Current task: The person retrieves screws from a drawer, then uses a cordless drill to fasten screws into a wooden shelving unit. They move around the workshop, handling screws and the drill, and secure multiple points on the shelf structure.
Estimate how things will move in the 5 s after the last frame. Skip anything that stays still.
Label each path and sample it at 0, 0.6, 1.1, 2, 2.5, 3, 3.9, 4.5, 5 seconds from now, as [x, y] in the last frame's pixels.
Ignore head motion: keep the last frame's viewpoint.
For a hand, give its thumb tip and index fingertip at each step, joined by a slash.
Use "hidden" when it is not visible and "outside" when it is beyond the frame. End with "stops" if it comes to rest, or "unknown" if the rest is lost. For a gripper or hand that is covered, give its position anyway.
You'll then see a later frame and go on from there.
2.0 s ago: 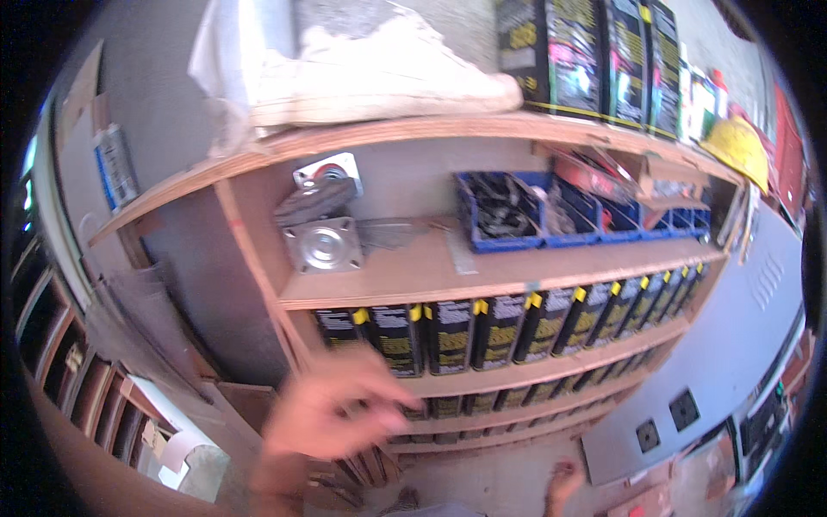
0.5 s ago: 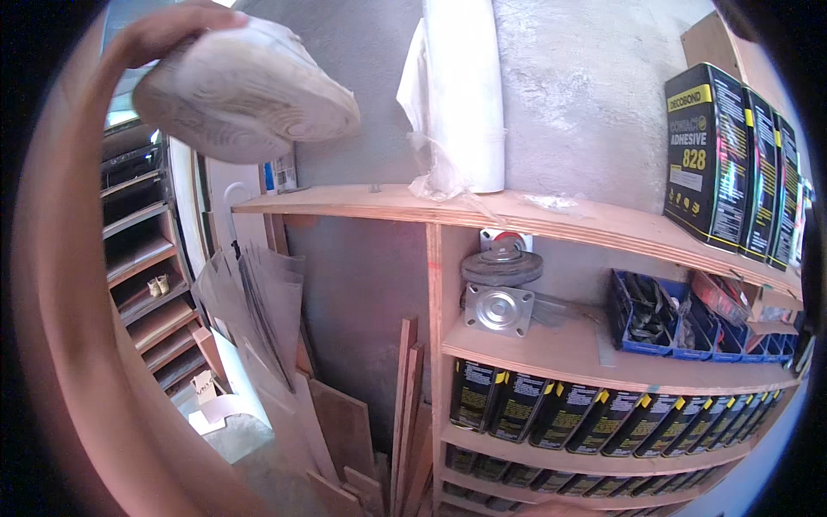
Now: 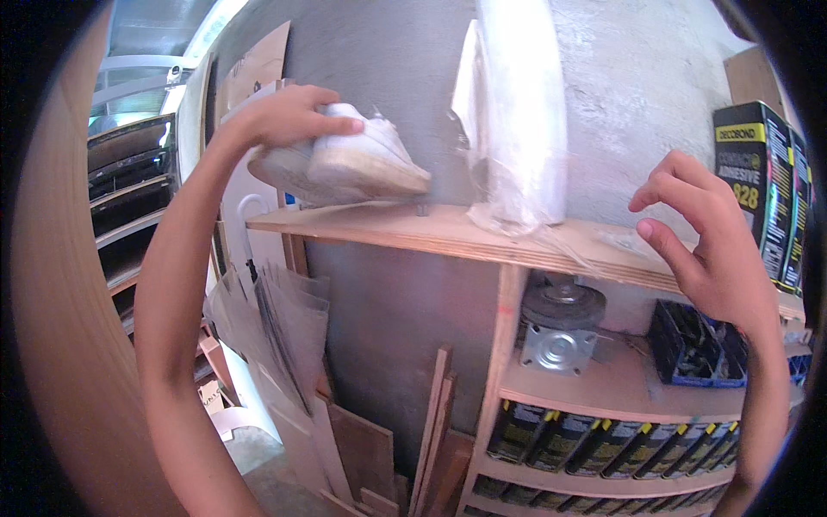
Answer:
pair of white sneakers: [349, 162] [338, 190] [331, 200] [338, 120] [276, 161] [292, 189] [288, 206] [314, 193] [314, 193]
metal driver bit: hidden hidden hidden hidden [230, 170] hidden hidden [181, 224] [377, 318]
left hand: [357, 130]/[331, 112] [375, 158]/[355, 134] [305, 190]/[309, 184] [284, 163]/[290, 162] [225, 171]/[230, 184] [234, 150]/[248, 164] [225, 162]/[239, 171] [189, 230]/[216, 209] [367, 332]/[374, 289]
right hand: [654, 230]/[658, 214] [357, 195]/[346, 101] [302, 201]/[329, 154] [294, 123]/[327, 88] [249, 165]/[264, 130] [250, 195]/[274, 160] [257, 168]/[258, 158] [416, 208]/[425, 208] [605, 144]/[591, 150]

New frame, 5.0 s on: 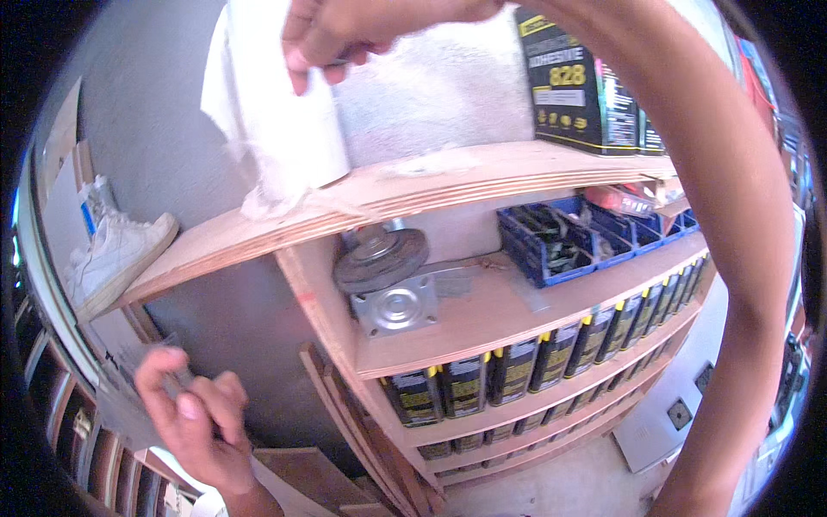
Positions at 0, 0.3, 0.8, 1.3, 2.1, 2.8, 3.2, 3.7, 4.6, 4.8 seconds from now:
small clear plastic bag: [426, 165] [426, 165] [446, 106] [453, 106] [643, 242] [589, 219] hidden hidden [602, 239] [602, 239]
metal driver bit: [178, 372] hidden hidden hidden hidden hidden hidden hidden [625, 249] [632, 256]
left hand: [171, 393]/[167, 342] [212, 310]/[201, 272] [250, 187]/[239, 181] [428, 118]/[387, 115] [380, 386]/[356, 376] [506, 442]/[505, 457] [532, 420]/[548, 429] [604, 395]/[611, 397] [611, 244]/[600, 258] [598, 239]/[588, 241]
right hand: [328, 68]/[331, 85] [433, 120]/[438, 121] [455, 107]/[465, 114] [458, 99]/[469, 95] [659, 237]/[664, 235] [606, 218]/[613, 216] [648, 361]/[612, 364] [634, 409]/[610, 422] [633, 265]/[638, 255] [620, 302]/[628, 296]

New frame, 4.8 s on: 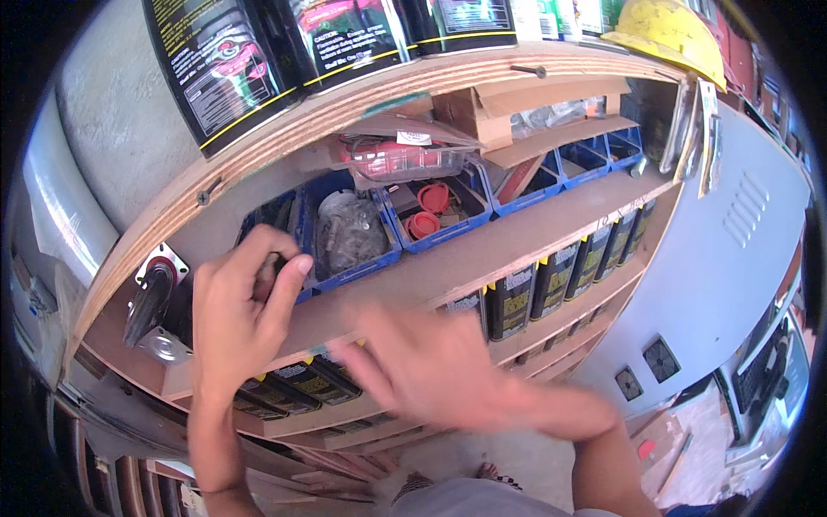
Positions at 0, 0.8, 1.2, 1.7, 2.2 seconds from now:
metal driver bit: [377, 269] [443, 309] hidden hidden hidden
clear plastic case with red insert: [407, 155] [407, 155] [407, 155] [367, 156] [600, 346]
left hand: [293, 259]/[282, 264] [298, 239]/[283, 226] [254, 330]/[238, 333] [376, 440]/[367, 429] outside
right hand: [354, 344]/[374, 334] [445, 326]/[437, 299] [388, 210]/[406, 134] [382, 187]/[378, 168] [572, 406]/[612, 383]

